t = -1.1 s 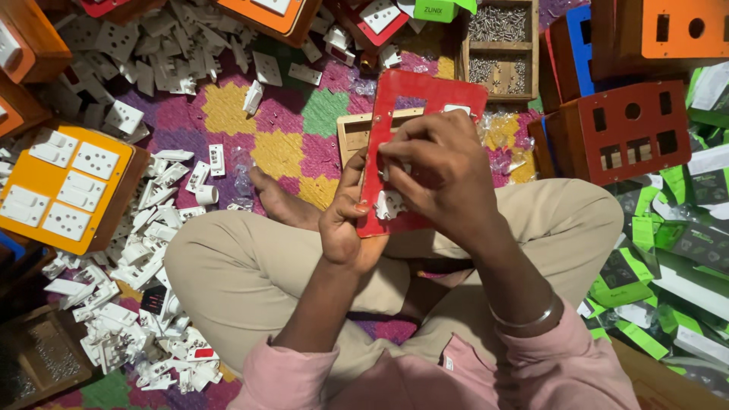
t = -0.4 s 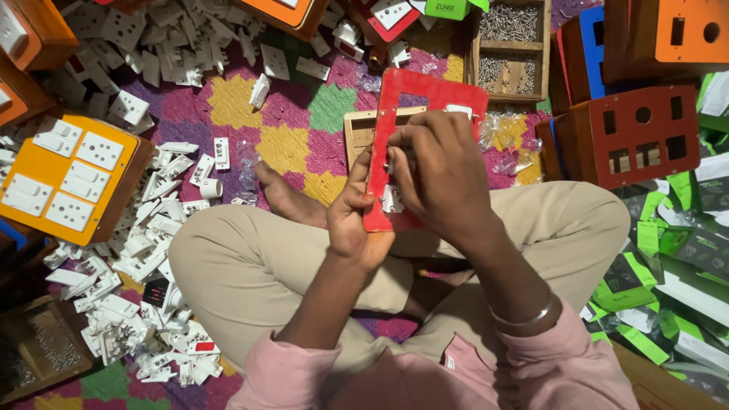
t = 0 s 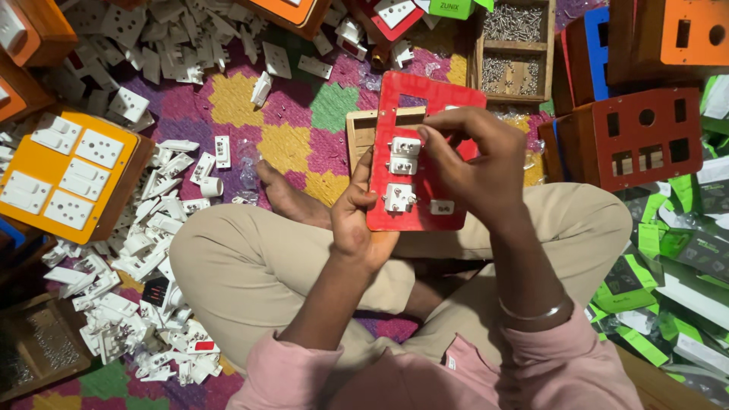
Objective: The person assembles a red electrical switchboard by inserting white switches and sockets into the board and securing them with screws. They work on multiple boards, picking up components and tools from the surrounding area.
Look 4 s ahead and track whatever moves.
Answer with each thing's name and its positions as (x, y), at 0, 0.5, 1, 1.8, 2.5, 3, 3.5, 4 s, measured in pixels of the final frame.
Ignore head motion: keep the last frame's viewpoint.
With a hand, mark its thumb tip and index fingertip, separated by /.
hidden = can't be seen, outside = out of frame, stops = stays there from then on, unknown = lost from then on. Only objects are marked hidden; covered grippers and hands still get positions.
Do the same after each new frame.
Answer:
left hand: (372, 197)/(384, 142) (362, 195)/(375, 142) (363, 195)/(373, 144) (367, 205)/(378, 146) (371, 209)/(383, 149) (373, 213)/(386, 149) (373, 218)/(385, 152) (384, 216)/(391, 151)
right hand: (423, 133)/(430, 126) (403, 155)/(404, 140) (391, 158)/(392, 139) (392, 157)/(404, 145) (395, 146)/(407, 110) (408, 147)/(414, 107) (402, 150)/(414, 102) (409, 151)/(422, 95)

